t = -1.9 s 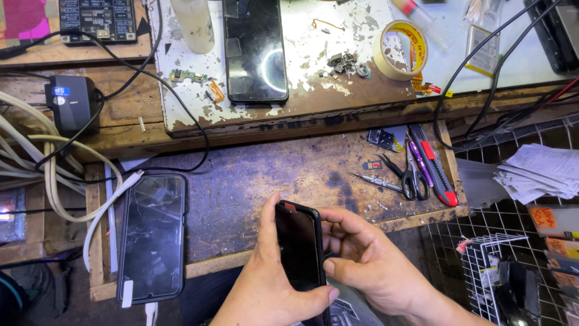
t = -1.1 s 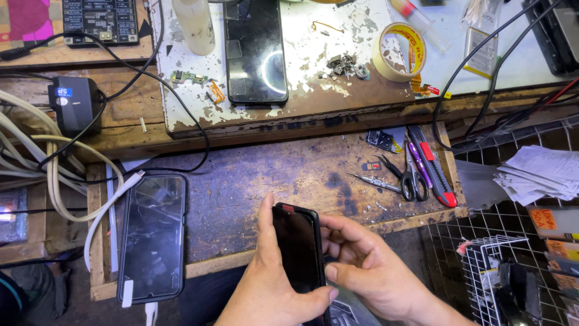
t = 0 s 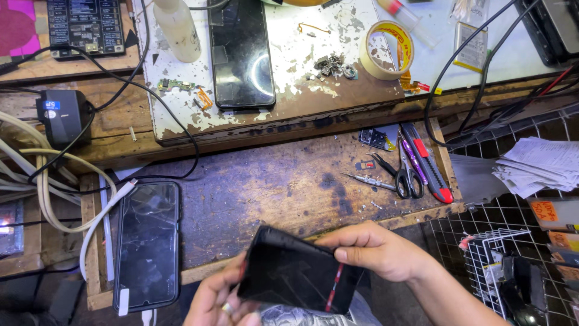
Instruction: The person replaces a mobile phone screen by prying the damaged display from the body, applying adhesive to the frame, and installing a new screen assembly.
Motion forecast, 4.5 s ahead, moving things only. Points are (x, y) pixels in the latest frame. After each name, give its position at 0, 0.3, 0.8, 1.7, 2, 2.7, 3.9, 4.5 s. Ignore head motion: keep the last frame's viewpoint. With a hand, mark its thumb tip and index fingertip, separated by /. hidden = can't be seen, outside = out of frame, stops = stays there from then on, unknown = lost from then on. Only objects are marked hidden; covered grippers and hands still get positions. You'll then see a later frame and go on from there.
black phone with red-striped new screen: (299, 273) (301, 308) (313, 320) (314, 317) (331, 322) (334, 325) (320, 305) (313, 292)
left hand: (256, 306)/(242, 267) (234, 319)/outside (294, 320)/(284, 312) (294, 311)/(301, 300) outside/(307, 314) (323, 325)/(305, 315) (293, 318)/(284, 309) (286, 318)/(272, 306)
right hand: (336, 257)/(315, 249) (332, 282)/(313, 281) (333, 309)/(311, 305) outside/(335, 319) (356, 323)/(341, 317) (345, 319)/(359, 306) (350, 283)/(344, 278) (346, 262)/(338, 256)

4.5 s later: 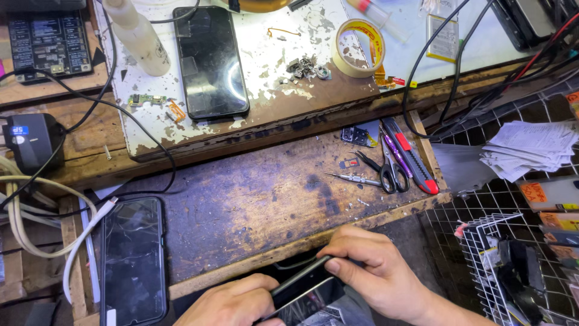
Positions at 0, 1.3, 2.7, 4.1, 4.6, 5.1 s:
black phone with red-striped new screen: (300, 299) (280, 274) (287, 281) (286, 274) (300, 256) (282, 237)
left hand: outside/(262, 317) (245, 276)/(264, 276) (257, 270)/(277, 266) (275, 254)/(295, 254) (280, 231)/(301, 233) (252, 228)/(268, 234)
right hand: (330, 266)/(323, 259) (335, 238)/(315, 224) (343, 268)/(334, 254) (327, 296)/(314, 283) (317, 313)/(296, 305) (317, 282)/(313, 280)

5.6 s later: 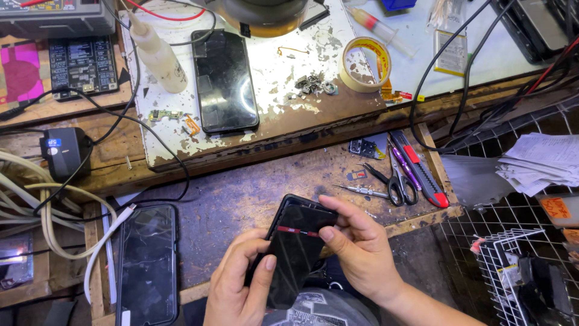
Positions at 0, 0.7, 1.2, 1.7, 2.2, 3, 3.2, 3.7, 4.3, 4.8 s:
black phone with red-striped new screen: (291, 251) (295, 251) (281, 189) (259, 214) (266, 232) (270, 237) (271, 237) (272, 241) (275, 244) (275, 245)
left hand: (271, 258)/(269, 245) (293, 291)/(277, 232) (253, 229)/(192, 183) (282, 237)/(236, 183) (289, 258)/(247, 193) (290, 263)/(250, 201) (290, 264)/(252, 199) (283, 267)/(264, 205) (278, 261)/(275, 209) (285, 267)/(268, 209)
right hand: (325, 233)/(320, 198) (307, 224)/(292, 214) (324, 227)/(326, 194) (301, 250)/(291, 230) (292, 219)/(290, 221) (294, 226)/(296, 226) (294, 227)/(296, 227) (292, 229)/(296, 229) (289, 230)/(292, 231) (293, 232)/(297, 232)

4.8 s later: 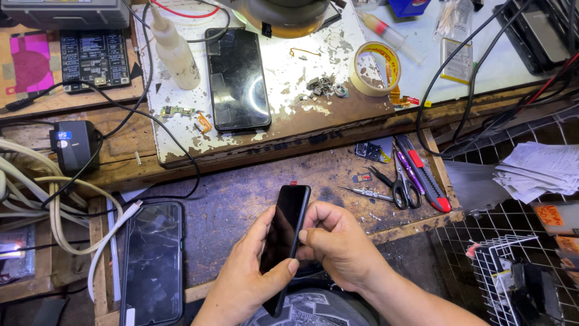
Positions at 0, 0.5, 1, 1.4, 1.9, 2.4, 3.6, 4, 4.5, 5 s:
black phone with red-striped new screen: (283, 245) (285, 241) (287, 235) (295, 237) (304, 230) (300, 222) (275, 222) (277, 223) (279, 223) (288, 227)
small SIM tray with memory card: (362, 177) (362, 177) (362, 177) (362, 177) (362, 177) (362, 177) (362, 177) (362, 177) (363, 180) (344, 194)
left hand: (293, 266)/(275, 208) (302, 269)/(260, 200) (302, 260)/(256, 204) (287, 258)/(275, 215) (269, 280)/(258, 263) (291, 268)/(270, 237) (266, 255)/(268, 213) (272, 253)/(270, 212) (274, 254)/(274, 215) (284, 254)/(287, 232)
right hand: (302, 231)/(305, 232) (311, 238)/(311, 232) (315, 226)/(309, 207) (326, 215)/(317, 190) (343, 204)/(338, 181) (340, 210)/(336, 192) (397, 189)/(394, 179) (381, 189)/(383, 182) (366, 180)/(374, 174) (351, 201)/(349, 195)

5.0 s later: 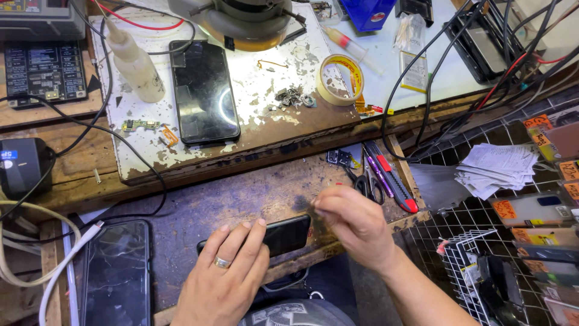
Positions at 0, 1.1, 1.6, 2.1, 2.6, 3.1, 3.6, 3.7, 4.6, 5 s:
black phone with red-striped new screen: (262, 239) (259, 249) (254, 247) (258, 250) (272, 253) (270, 244) (259, 248) (255, 249) (245, 236) (240, 239)
small SIM tray with memory card: (315, 203) (304, 222) hidden hidden hidden hidden hidden hidden hidden hidden
left hand: (259, 268)/(261, 245) (262, 269)/(263, 254) (260, 268)/(259, 256) (257, 268)/(255, 260) (275, 283)/(259, 245) (276, 267)/(264, 242) (278, 262)/(267, 241) (280, 262)/(268, 241) (261, 250)/(235, 218) (257, 250)/(237, 211)
right hand: (322, 210)/(320, 204) (315, 225)/(307, 216) (310, 242)/(305, 226) (310, 238)/(304, 219) (319, 230)/(302, 197) (290, 238)/(287, 189) (284, 238)/(284, 188) (283, 237)/(282, 188) (291, 217)/(284, 189) (288, 222)/(286, 186)

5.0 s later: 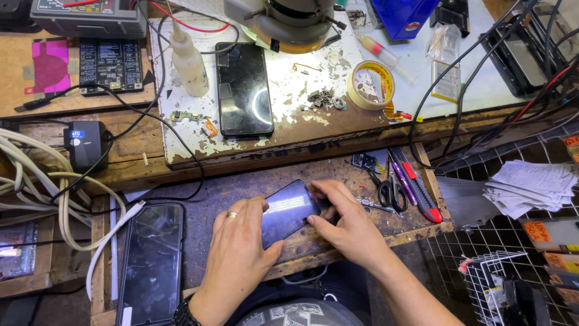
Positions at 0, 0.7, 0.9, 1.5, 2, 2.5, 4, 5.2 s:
black phone with red-striped new screen: (276, 217) (271, 221) (273, 225) (262, 229) stops
cracked phone in dark case with white tab: (151, 264) (151, 264) (151, 264) (151, 256) (129, 278) (171, 254) (165, 230) (120, 265)
left hand: (279, 243)/(264, 204) (247, 253)/(238, 206) (249, 255)/(241, 202) (165, 285)/(114, 256) (169, 305)/(113, 292) (201, 283)/(145, 255) (177, 242)/(154, 224) (142, 295)/(102, 268)
right hand: (311, 219)/(311, 184) (303, 236)/(295, 188) (305, 239)/(297, 186) (313, 222)/(312, 189) (295, 233)/(295, 202) (306, 236)/(307, 189) (307, 232)/(312, 188) (314, 221)/(321, 185)

